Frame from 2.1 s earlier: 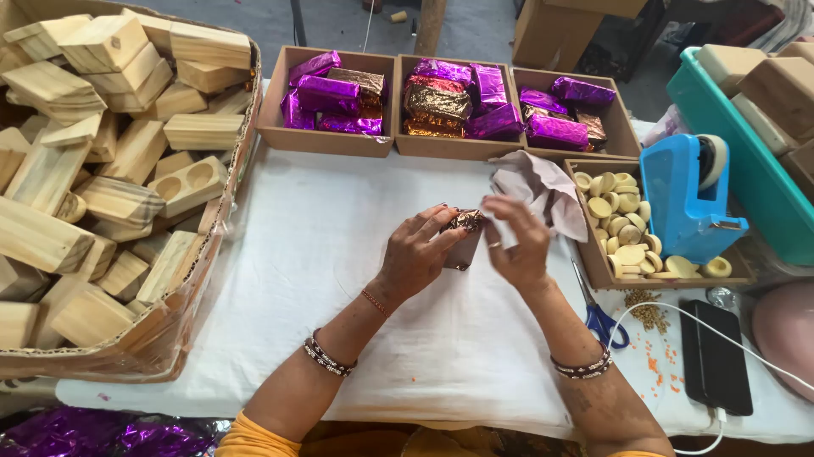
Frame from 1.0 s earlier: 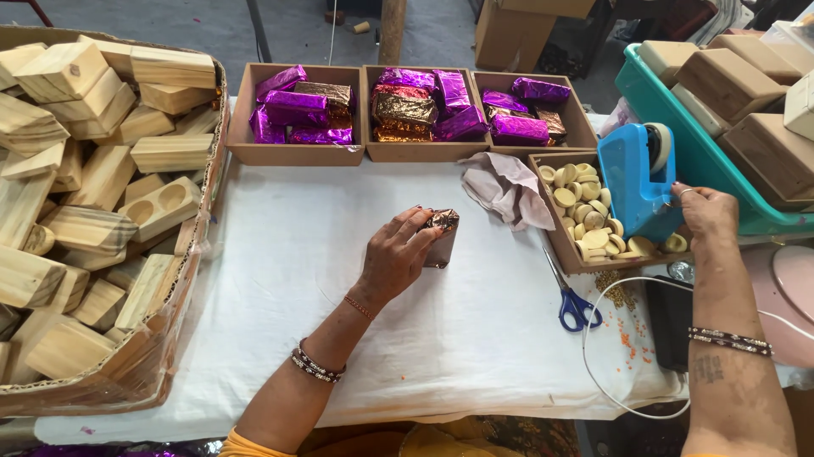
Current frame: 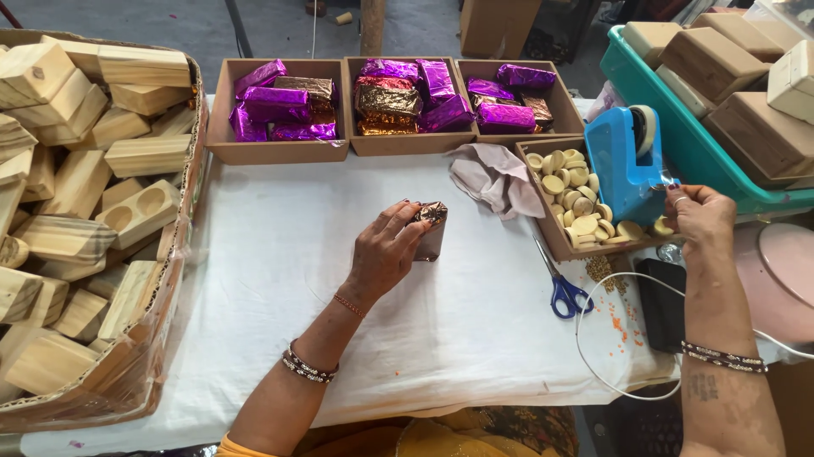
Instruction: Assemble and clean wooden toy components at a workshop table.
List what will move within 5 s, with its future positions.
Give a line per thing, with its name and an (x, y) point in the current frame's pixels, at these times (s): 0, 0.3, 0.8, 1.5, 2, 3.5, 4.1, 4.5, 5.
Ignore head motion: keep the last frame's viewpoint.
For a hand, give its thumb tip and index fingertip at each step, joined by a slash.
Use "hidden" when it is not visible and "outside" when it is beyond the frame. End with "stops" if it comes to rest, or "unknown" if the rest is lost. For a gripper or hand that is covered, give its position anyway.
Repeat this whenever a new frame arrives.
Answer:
bronze foil-wrapped wooden block: (431, 231) (431, 231) (432, 231) (431, 232) (429, 232) (426, 226) (414, 214) (400, 201) (429, 228)
left hand: (422, 230)/(423, 224) (421, 230)/(423, 224) (422, 231)/(424, 225) (425, 231)/(427, 228) (423, 233)/(428, 226) (418, 224)/(418, 207) (407, 216)/(384, 188) (378, 199)/(369, 186) (408, 210)/(411, 204)
right hand: (669, 186)/(670, 192) (666, 193)/(667, 197) (664, 197)/(668, 200) (662, 201)/(664, 206) (451, 220)/(449, 219) (463, 206)/(454, 214) (460, 207)/(446, 223) (448, 227)/(444, 215) (435, 243)/(437, 206)

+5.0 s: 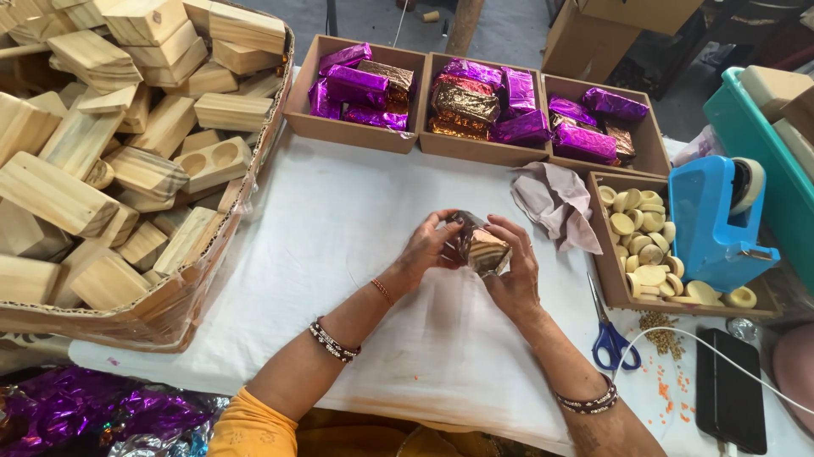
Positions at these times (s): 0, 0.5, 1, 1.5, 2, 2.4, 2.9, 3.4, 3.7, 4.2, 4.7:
bronze foil-wrapped wooden block: (474, 244) (492, 243) (479, 253) (477, 250) (477, 254) stops
left hand: (457, 221)/(460, 215) (483, 246)/(481, 215) (478, 248)/(475, 239) (482, 242)/(461, 227) (481, 246)/(478, 238) (481, 250)/(485, 240) (476, 254)/(481, 228) (478, 244)/(482, 235) (478, 245)/(480, 239) (475, 253)/(474, 230) (476, 248)/(483, 236)
right hand: (478, 260)/(489, 223) (488, 249)/(506, 223) (491, 257)/(490, 220) (501, 247)/(506, 232) (499, 249)/(494, 240) (497, 255)/(503, 232) (498, 247)/(495, 241) (494, 252)/(494, 247) (497, 255)/(492, 236) (501, 248)/(496, 238) (492, 250)/(491, 240)

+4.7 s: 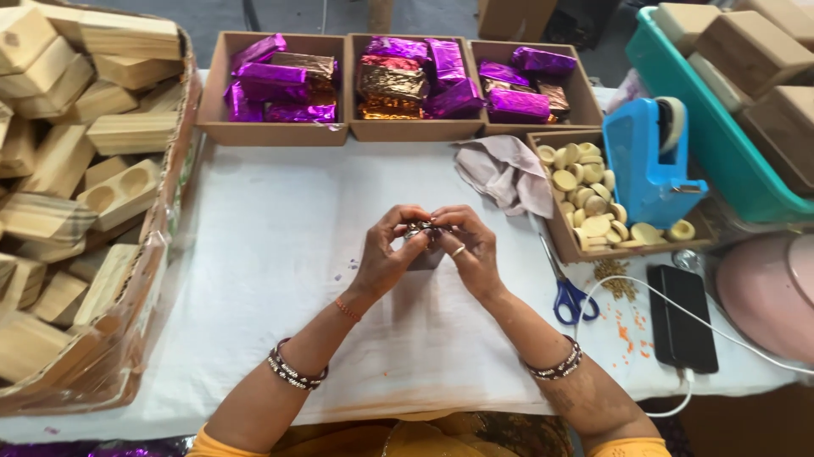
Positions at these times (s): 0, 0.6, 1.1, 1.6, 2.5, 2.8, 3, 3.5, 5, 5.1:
right hand: (440, 234)/(437, 223) (490, 300)/(486, 291) (633, 346)/(627, 336) (629, 341)/(632, 336) unknown

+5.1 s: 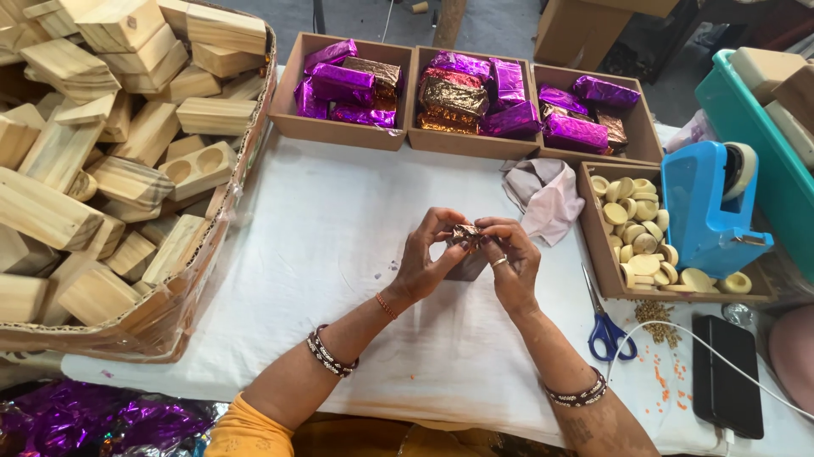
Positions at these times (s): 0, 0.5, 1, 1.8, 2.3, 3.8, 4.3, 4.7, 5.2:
right hand: (484, 240)/(482, 236) (483, 241)/(480, 236) (492, 237)/(485, 223) (482, 239)/(483, 237) (488, 239)/(486, 229) (482, 235)/(474, 231) (476, 241)/(470, 230) (487, 236)/(485, 229) (496, 229)/(494, 224)

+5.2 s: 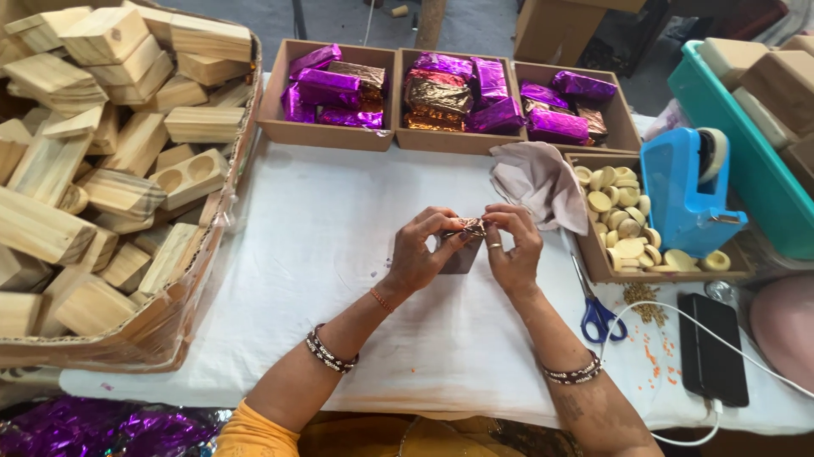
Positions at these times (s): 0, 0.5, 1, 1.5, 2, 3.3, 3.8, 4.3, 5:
left hand: (464, 236)/(461, 227) (462, 240)/(458, 232) (463, 241)/(458, 232) (462, 240)/(457, 233) (461, 240)/(457, 230) (460, 237)/(455, 228) (461, 239)/(456, 229) (468, 241)/(460, 232) (481, 260)/(472, 251)
right hand: (490, 222)/(487, 217) (586, 203)/(587, 199) (725, 202)/(733, 208) (728, 197)/(729, 203) (734, 214)/(737, 217) (721, 226)/(724, 230) (722, 228)/(725, 231) (693, 234)/(699, 232) (496, 244)/(492, 246)

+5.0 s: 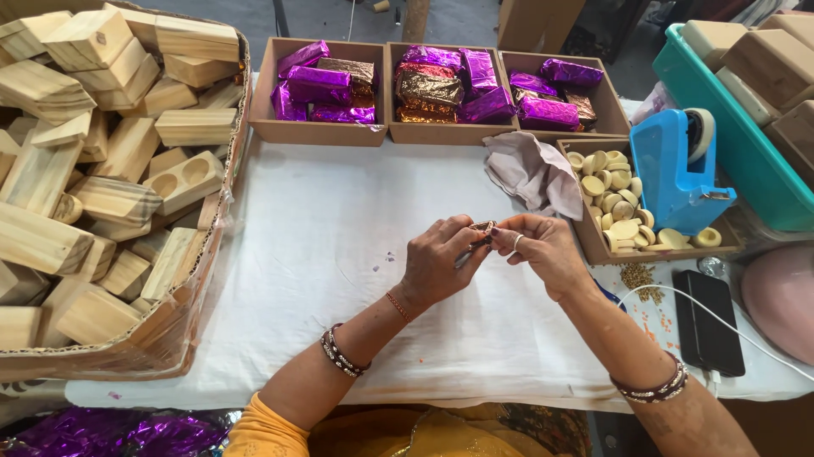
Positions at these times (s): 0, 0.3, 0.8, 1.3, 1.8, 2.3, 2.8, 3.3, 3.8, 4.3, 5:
bronze foil-wrapped wooden block: (474, 244) (475, 247) (475, 249) (472, 241) (467, 234) (465, 229) (430, 215) (436, 203) (469, 198) (465, 199) (461, 199)
left hand: (487, 247)/(478, 237) (489, 251)/(477, 239) (490, 257)/(472, 239) (487, 244)/(481, 223) (474, 234)/(469, 217) (475, 243)/(456, 195) (425, 199)/(404, 182) (413, 190)/(408, 183) (420, 195)/(418, 187) (441, 212)/(433, 189) (442, 209)/(433, 189)
right hand: (499, 230)/(495, 233) (495, 232)/(493, 237) (491, 237)/(495, 239) (487, 231)/(501, 233) (506, 190)/(499, 208) (488, 206)/(473, 219) (465, 227)/(469, 202) (455, 240)/(459, 208) (507, 197)/(489, 199) (498, 200)/(485, 193) (498, 198)/(486, 190)

